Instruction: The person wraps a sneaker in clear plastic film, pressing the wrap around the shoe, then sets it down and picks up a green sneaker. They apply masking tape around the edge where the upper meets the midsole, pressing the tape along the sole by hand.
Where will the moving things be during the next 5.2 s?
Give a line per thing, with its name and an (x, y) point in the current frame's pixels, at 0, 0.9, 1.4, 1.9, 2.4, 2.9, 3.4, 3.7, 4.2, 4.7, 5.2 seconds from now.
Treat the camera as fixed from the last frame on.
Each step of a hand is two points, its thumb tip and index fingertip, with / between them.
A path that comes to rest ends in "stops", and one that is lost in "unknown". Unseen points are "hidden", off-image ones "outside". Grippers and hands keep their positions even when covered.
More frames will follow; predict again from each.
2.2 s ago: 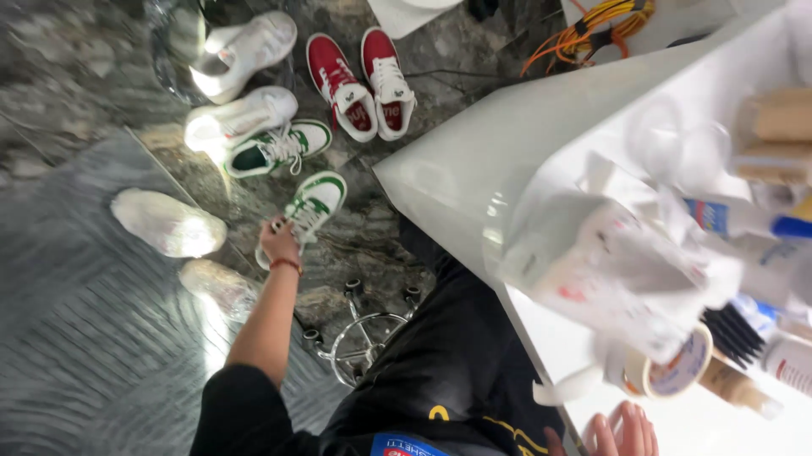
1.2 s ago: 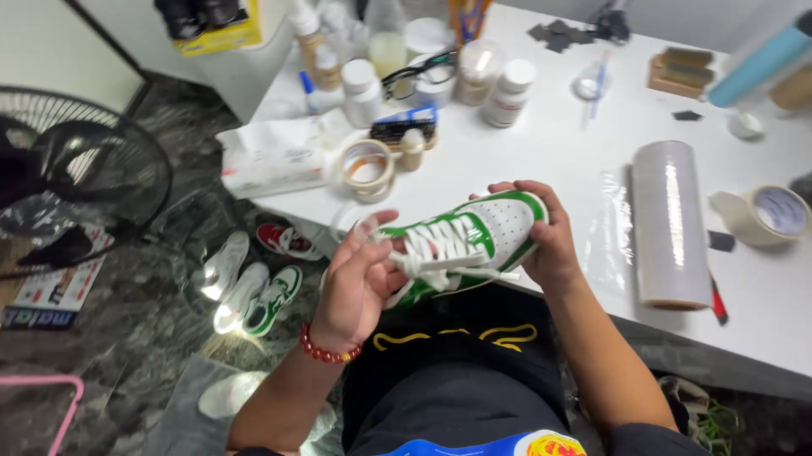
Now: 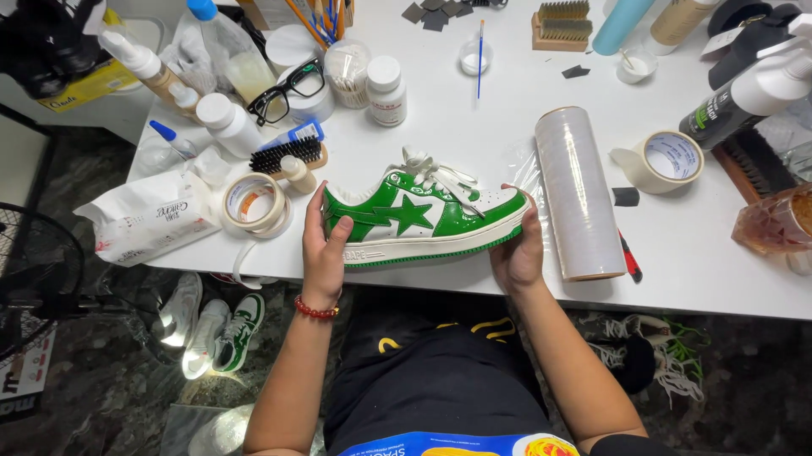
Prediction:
green and white sneaker: (422, 222) (409, 221) (407, 214) (404, 214) (407, 217) (412, 207) (408, 204) (408, 204) (408, 213) (413, 218) (411, 205)
left hand: (349, 217)/(329, 181) (354, 236)/(329, 177) (356, 228)/(330, 176) (353, 228)/(329, 176) (359, 229)/(331, 177) (365, 226)/(338, 179) (357, 225)/(322, 189) (345, 228)/(319, 194) (311, 250)/(307, 246) (301, 247)/(300, 243) (332, 235)/(319, 201)
right hand: (535, 205)/(503, 187) (491, 234)/(510, 193) (447, 240)/(455, 211) (444, 240)/(453, 205) (448, 243)/(459, 207) (526, 213)/(515, 204) (546, 226)/(538, 215) (523, 254)/(535, 281) (503, 242)/(518, 228) (498, 233)/(520, 207) (506, 229)/(528, 202)

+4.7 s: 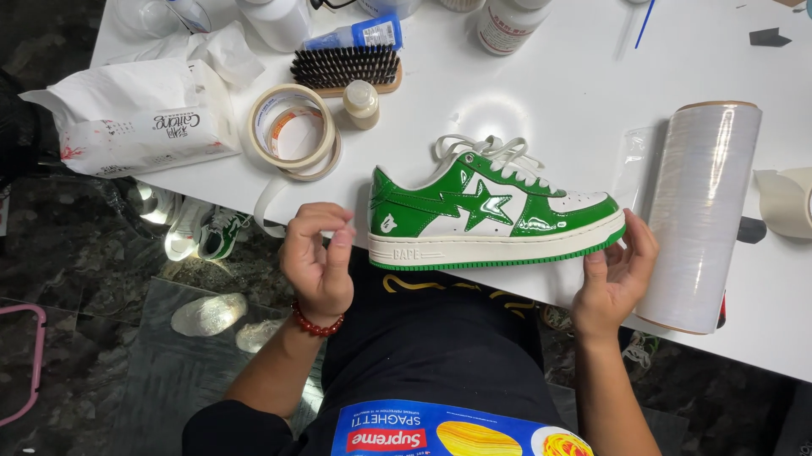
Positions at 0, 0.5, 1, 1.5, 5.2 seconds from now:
green and white sneaker: (488, 213) (494, 202) (495, 189) (506, 188) (513, 202)
left hand: (341, 228)/(339, 222) (381, 216)/(370, 167) (388, 209)/(379, 155) (400, 200)/(382, 144) (388, 205)/(377, 159)
right hand: (590, 245)/(629, 215) (600, 239)/(636, 205) (600, 244)/(648, 205) (617, 227)/(661, 192) unknown

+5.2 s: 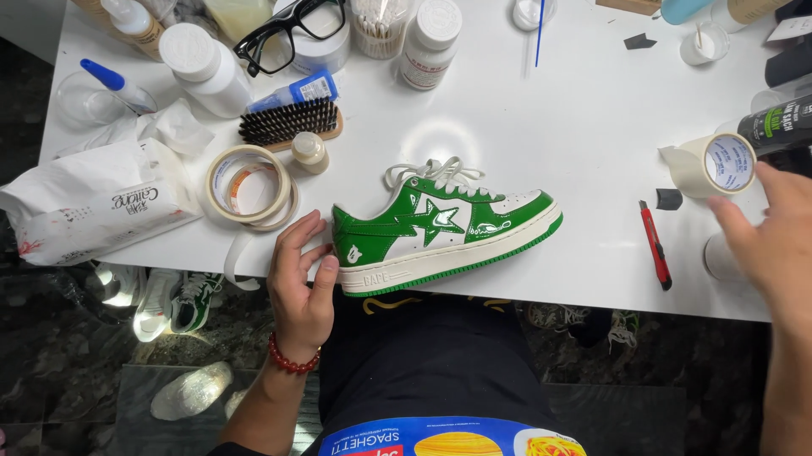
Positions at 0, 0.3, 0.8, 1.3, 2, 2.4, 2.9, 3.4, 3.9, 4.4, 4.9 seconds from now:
green and white sneaker: (441, 232) (435, 234) (447, 267) (456, 253) (484, 285) (497, 293) (540, 297) (571, 320) (578, 322) (576, 316) (578, 323)
wide masking tape roll: (716, 165) (704, 164) (743, 192) (639, 295) (573, 379) (534, 391) (576, 429) (590, 455) outside outside outside
left hand: (331, 256)/(315, 216) (355, 273)/(306, 214) (375, 299)/(335, 228) (404, 282)/(363, 206) (478, 327)/(441, 279) (484, 339)/(467, 290) (524, 347)/(525, 302) (544, 368)/(538, 342) (555, 394)/(542, 363) (550, 392)/(534, 354) (548, 399)/(526, 364)

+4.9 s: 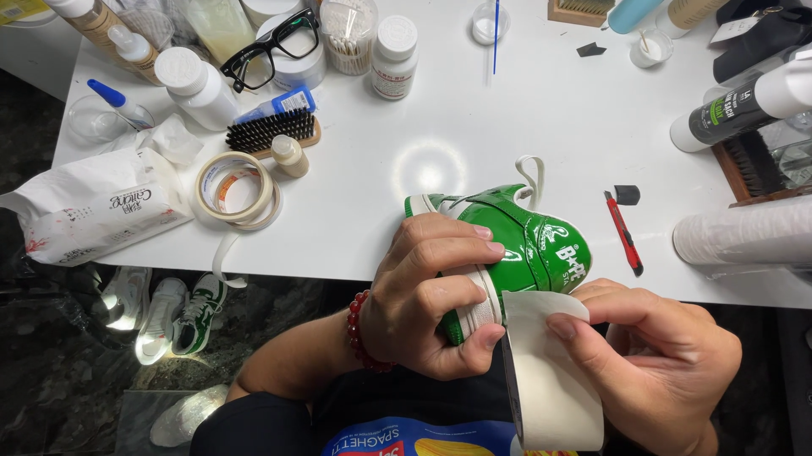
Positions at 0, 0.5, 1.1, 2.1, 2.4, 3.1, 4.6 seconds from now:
green and white sneaker: (518, 253) (517, 254) (522, 255) (528, 255) (527, 255) (529, 242) (526, 183)
wide masking tape roll: (553, 390) (551, 391) (549, 399) (552, 399) (553, 402) (552, 386) (553, 322)
left hand: (501, 326)/(475, 289) (500, 324)/(476, 292) (501, 332)/(489, 299) (507, 332)/(496, 304) (505, 327)/(503, 305) (498, 317)/(501, 291) (523, 268)/(518, 219)
right hand: (561, 319)/(572, 309) (557, 316)/(570, 306) (553, 318)/(566, 306) (558, 318)/(571, 310) (558, 317)/(571, 308) (550, 304)/(561, 293) (556, 219)/(580, 201)

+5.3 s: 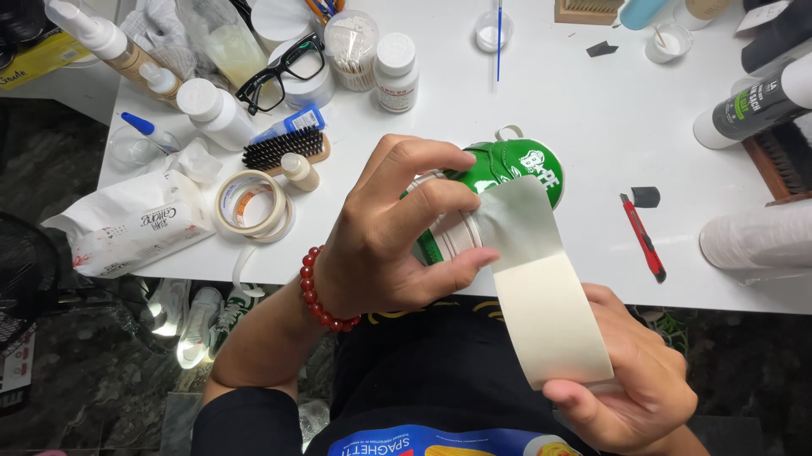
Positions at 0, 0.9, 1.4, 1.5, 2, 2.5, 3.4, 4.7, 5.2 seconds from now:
green and white sneaker: (495, 190) (479, 198) (460, 169) (456, 159) (447, 135) (434, 123) (452, 141) (450, 156) (442, 156)
wide masking tape roll: (553, 323) (553, 331) (526, 289) (523, 281) (505, 252) (502, 247) (498, 266) (487, 274) (479, 277)
left hand: (493, 256)/(468, 205) (480, 301)/(456, 236) (458, 277)/(438, 192) (451, 268)/(430, 178) (433, 229)/(419, 146) (429, 217)/(397, 152) (445, 213)/(437, 97) (411, 196)/(449, 111) (411, 187)/(437, 115)
right hand: (551, 386)/(559, 322) (565, 391)/(569, 319) (528, 338)/(538, 278) (526, 326)/(537, 272) (510, 293)/(516, 243) (499, 281)/(516, 236) (496, 288)/(505, 189) (485, 290)/(461, 216) (475, 296)/(454, 218)

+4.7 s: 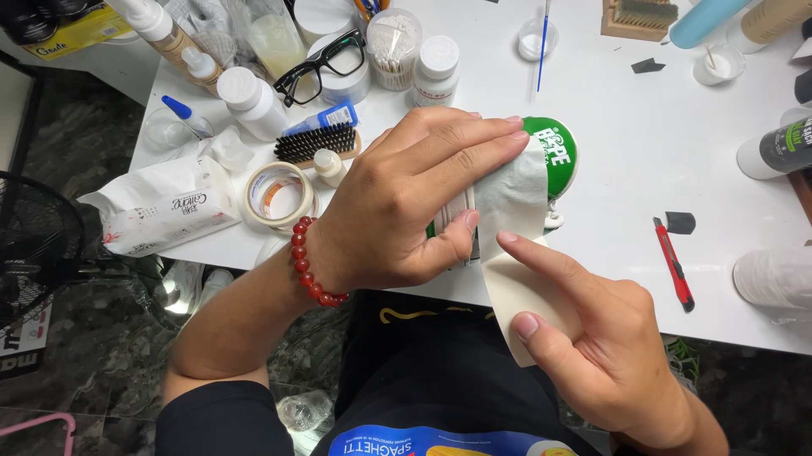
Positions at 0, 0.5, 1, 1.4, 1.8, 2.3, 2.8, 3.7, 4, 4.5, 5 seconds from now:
green and white sneaker: (510, 180) (502, 179) (499, 178) (511, 177) (513, 177) (510, 173) (507, 169) (507, 163) (506, 162) (505, 159) (505, 166)
wide masking tape roll: (530, 300) (521, 302) (530, 316) (558, 333) (550, 334) (527, 306) (523, 304) (522, 296) (518, 285) stops
left hand: (463, 215)/(517, 135) (464, 205)/(503, 138) (444, 229)/(504, 138) (463, 218)/(482, 191) (472, 220)/(484, 195) (473, 224)/(485, 199) (463, 197)/(479, 173) (472, 196)/(485, 175) (466, 187)/(476, 164) (480, 167)/(477, 130) (475, 198)/(474, 130)
right hand: (526, 315)/(509, 238) (515, 321)/(501, 239) (527, 337)/(515, 246) (565, 348)/(541, 262) (565, 334)/(529, 254) (528, 304)/(509, 230) (521, 297)/(503, 220) (517, 294)/(500, 215) (512, 283)/(496, 204) (511, 277)/(494, 200) (506, 290)/(492, 214)

